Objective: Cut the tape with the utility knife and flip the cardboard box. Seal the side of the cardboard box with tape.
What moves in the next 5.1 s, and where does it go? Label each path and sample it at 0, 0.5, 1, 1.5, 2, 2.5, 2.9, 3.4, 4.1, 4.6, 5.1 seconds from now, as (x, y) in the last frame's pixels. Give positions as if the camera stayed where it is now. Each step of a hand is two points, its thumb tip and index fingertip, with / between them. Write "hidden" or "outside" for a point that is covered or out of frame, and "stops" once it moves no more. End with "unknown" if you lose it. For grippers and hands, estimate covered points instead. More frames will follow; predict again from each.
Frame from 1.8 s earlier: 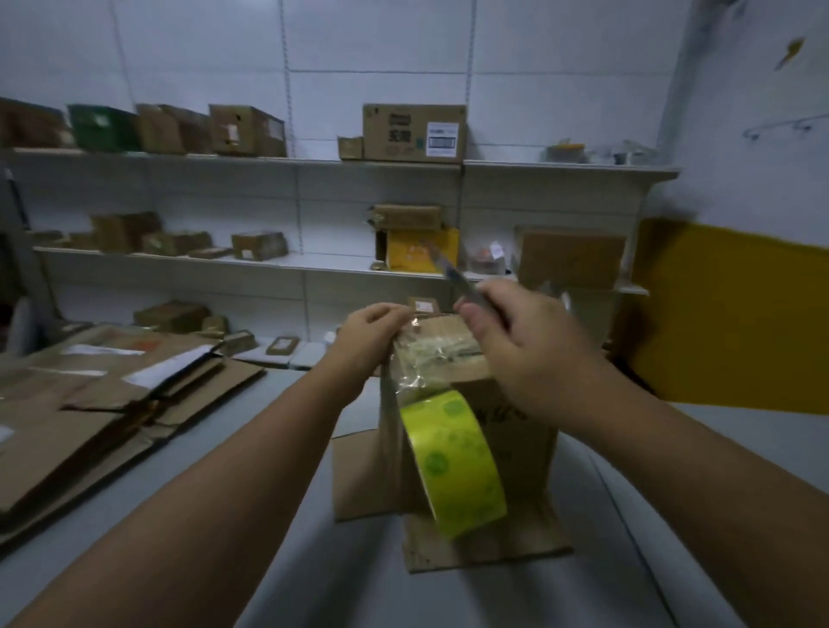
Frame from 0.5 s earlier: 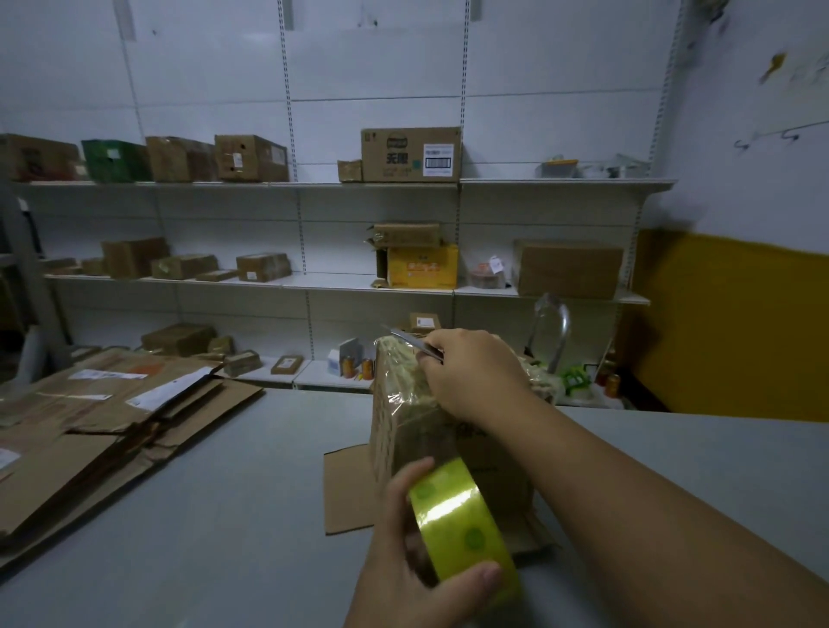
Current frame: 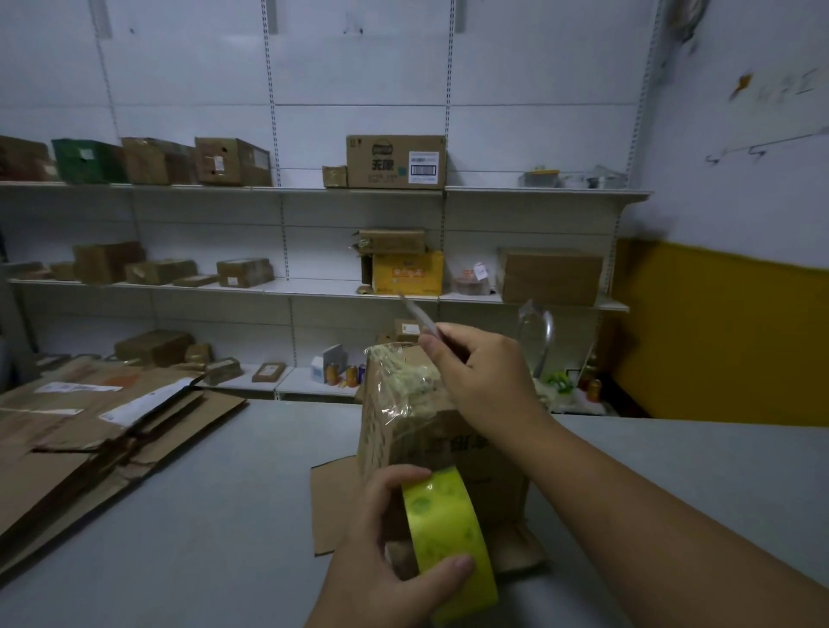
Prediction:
yellow-green packing tape roll: (447, 544) (426, 526) (427, 538) (431, 564) (446, 573) (474, 625) outside outside outside outside (706, 503)
slim metal utility knife: (431, 329) (463, 367) (453, 436) (485, 309) (472, 289) (538, 328) (556, 352) (597, 494) (669, 546) stops
small cardboard box with black lettering and shipping label: (443, 443) (435, 439) (441, 434) (441, 434) (444, 433) (476, 447) (477, 468) stops
left hand: (476, 582)/(440, 479) (457, 548)/(435, 460) (459, 545)/(434, 461) (454, 562)/(440, 487) (471, 590)/(468, 506) outside/(503, 558) outside/(585, 556) (575, 563)/(532, 498) (581, 568)/(545, 491) (615, 577)/(613, 573) (419, 368)/(434, 368)
right hand: (422, 333)/(415, 332) (451, 370)/(461, 408) (484, 472)/(479, 469) (441, 328)/(463, 353) (432, 325)/(452, 325) (509, 368)/(539, 371) (539, 361)/(541, 390) (601, 512)/(588, 519) (602, 559)/(596, 580) outside/(612, 545) (685, 456)/(681, 472)

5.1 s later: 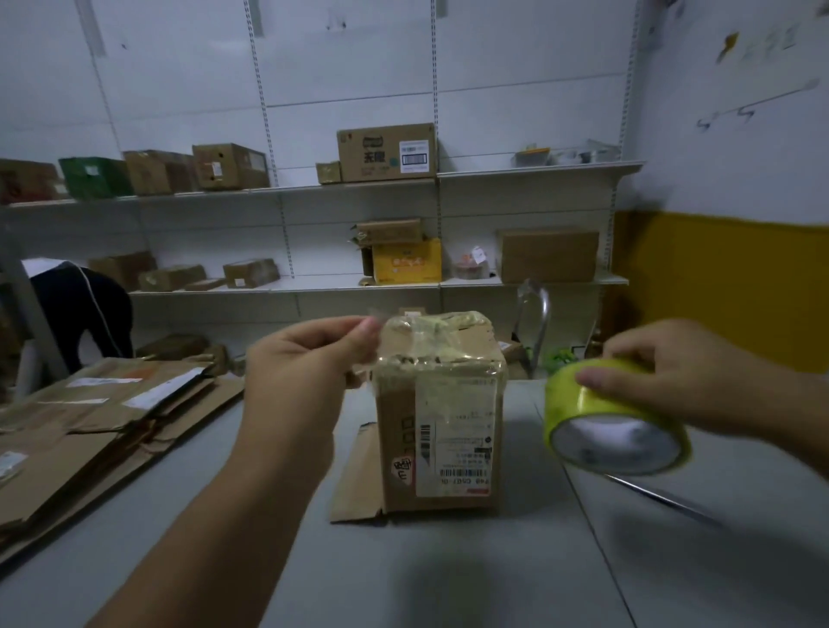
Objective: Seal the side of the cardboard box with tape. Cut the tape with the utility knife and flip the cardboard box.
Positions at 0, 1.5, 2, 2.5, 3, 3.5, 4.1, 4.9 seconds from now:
yellow-green packing tape roll: (615, 418) (546, 421) (546, 421) (546, 421) (415, 460) (425, 486) (427, 491) (351, 552)
slim metal utility knife: (654, 496) (654, 496) (628, 484) (473, 306) (527, 331) (531, 321) (427, 411) (387, 500)
small cardboard box with black lettering and shipping label: (439, 414) (433, 415) (442, 418) (454, 414) (480, 421) (482, 420) (456, 395) (456, 395)
left hand: (372, 324)/(382, 322) (393, 343)/(391, 324) (377, 354)/(394, 348) (346, 317)/(366, 326) (448, 521)/(406, 408) (451, 553)/(416, 435) (440, 515)/(413, 425) (318, 484)/(302, 459)
right hand: (578, 373)/(604, 399) (397, 377)/(372, 344) (633, 485)/(641, 495) (455, 311)/(459, 322) (509, 335)/(510, 355) (512, 330)/(512, 353) (406, 420)/(417, 415) (302, 589)/(332, 538)

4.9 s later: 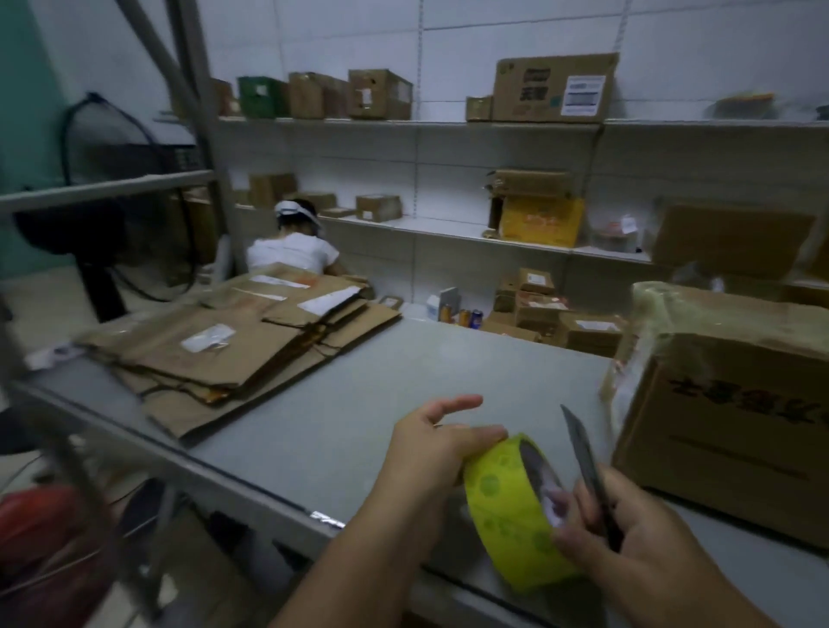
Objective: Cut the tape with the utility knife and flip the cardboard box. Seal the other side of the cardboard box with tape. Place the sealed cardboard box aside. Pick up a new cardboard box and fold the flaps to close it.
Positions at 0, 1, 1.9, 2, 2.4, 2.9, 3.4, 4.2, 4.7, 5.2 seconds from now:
yellow-green packing tape roll: (523, 511) (456, 498) stops
slim metal utility knife: (591, 477) (457, 365) (522, 464) stops
small cardboard box with black lettering and shipping label: (728, 401) (728, 401) (812, 407) outside outside outside outside outside outside outside
left hand: (508, 435)/(487, 403) (318, 444)/(302, 412) (712, 310)/(667, 340) (774, 299)/(739, 282) outside outside outside outside outside (399, 278)/(390, 284)
right hand: (561, 557)/(541, 500) (455, 377)/(457, 396) (799, 320)/(821, 306) outside outside outside outside outside outside (509, 317)/(509, 304)

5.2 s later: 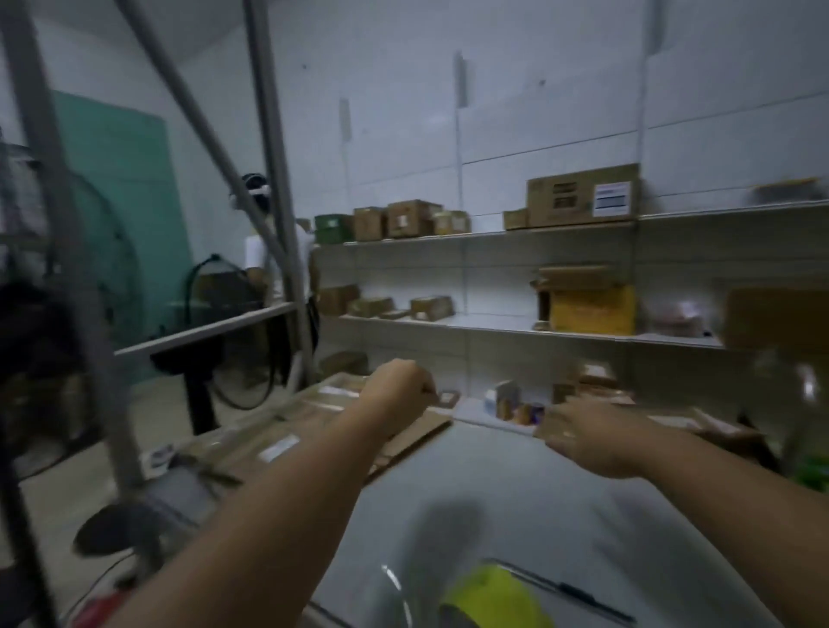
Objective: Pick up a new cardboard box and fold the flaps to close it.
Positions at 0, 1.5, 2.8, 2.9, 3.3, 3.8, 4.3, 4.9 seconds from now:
cardboard box with red print and torn white labels: (288, 434) (468, 369) outside outside outside outside outside outside
left hand: (437, 395)/(430, 400) (415, 237)/(410, 228) (799, 542)/outside (781, 539)/(828, 410) (706, 510)/(761, 417) (710, 449)/(669, 365) (766, 462)/(748, 419) (754, 536)/(754, 441)
right hand: (540, 431)/(541, 416) (591, 347)/(585, 327) outside outside outside outside outside outside

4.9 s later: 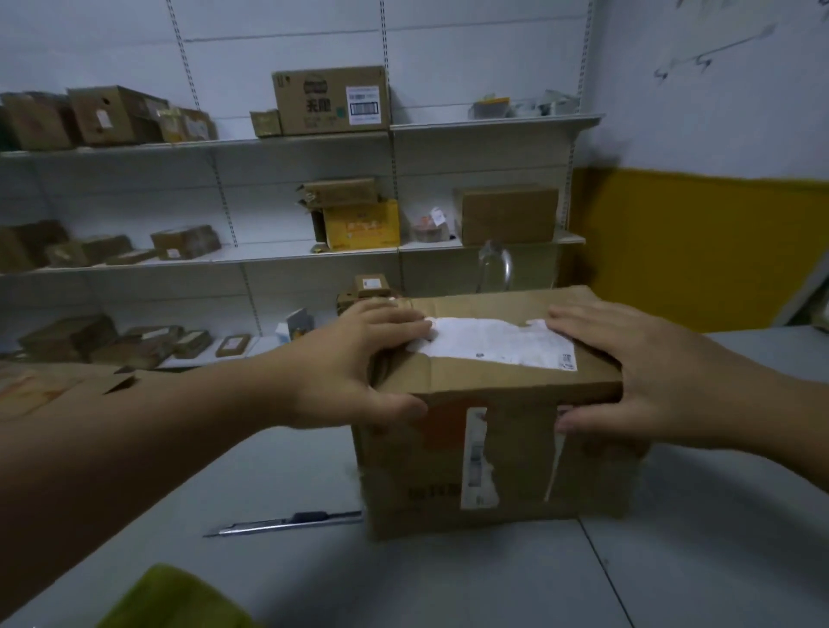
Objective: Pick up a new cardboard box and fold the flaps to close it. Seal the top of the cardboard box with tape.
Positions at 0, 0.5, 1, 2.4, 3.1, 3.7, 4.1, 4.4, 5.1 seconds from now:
yellow-green packing tape roll: (175, 605) (175, 605) (175, 605) outside outside (277, 306) (535, 262) (613, 310) (603, 337)
cardboard box with red print and torn white labels: (499, 408) (497, 400) (537, 472) (538, 431) stops
left hand: (434, 410)/(445, 318) (450, 380)/(448, 316) (468, 464)/(481, 386) (73, 571)/(101, 540) outside/(8, 510) (244, 449)/(259, 410) (416, 326)/(406, 308) (403, 351)/(398, 335) (396, 328)/(390, 313)
right hand: (553, 435)/(525, 304) (543, 413)/(526, 310) (603, 484)/(551, 369) outside outside (166, 222)/(263, 295) (510, 225)/(552, 251) (569, 283)/(609, 301) (551, 288)/(553, 302)

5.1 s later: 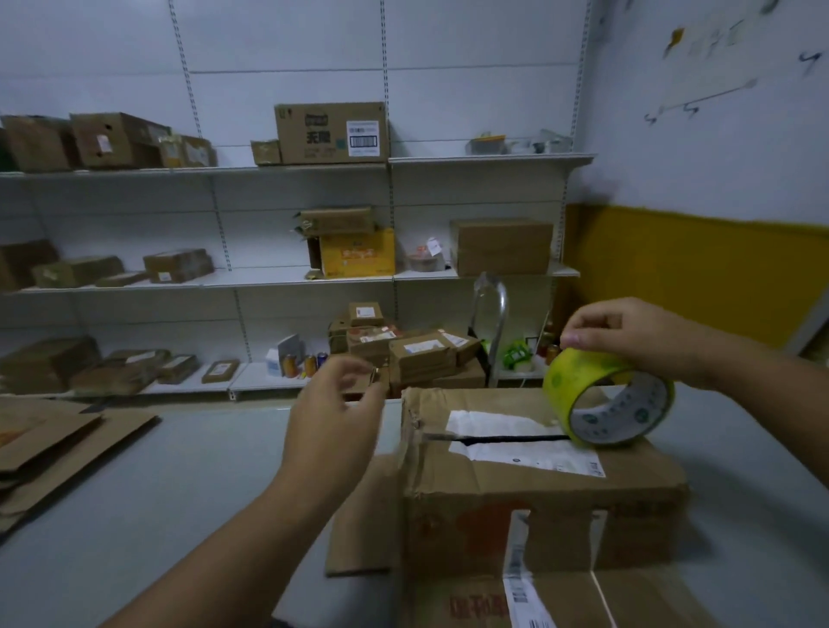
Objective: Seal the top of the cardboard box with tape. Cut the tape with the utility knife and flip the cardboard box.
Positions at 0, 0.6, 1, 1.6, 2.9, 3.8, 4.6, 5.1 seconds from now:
yellow-green packing tape roll: (609, 395) (606, 393) (611, 390) (620, 400) (764, 496) (764, 496) (764, 496) (499, 570)
slim metal utility knife: outside outside outside outside hidden (388, 369) (583, 413) (534, 411)
cardboard box with red print and torn white labels: (538, 499) (540, 497) (538, 501) (558, 509) (560, 502) (562, 585) (511, 461) (482, 457)
left hand: (386, 378)/(379, 361) (563, 485)/(543, 420) (559, 515)/(526, 464) (563, 506)/(535, 382) (513, 397)/(508, 375) (349, 471)/(339, 420) (495, 434)/(443, 370) outside/(503, 489)
right hand: (552, 340)/(554, 353) (638, 350)/(586, 367) (621, 330)/(608, 354) (588, 329)/(607, 359) (694, 392)/(703, 393) (408, 380)/(396, 347) (582, 422)/(579, 435) (537, 423)/(530, 414)

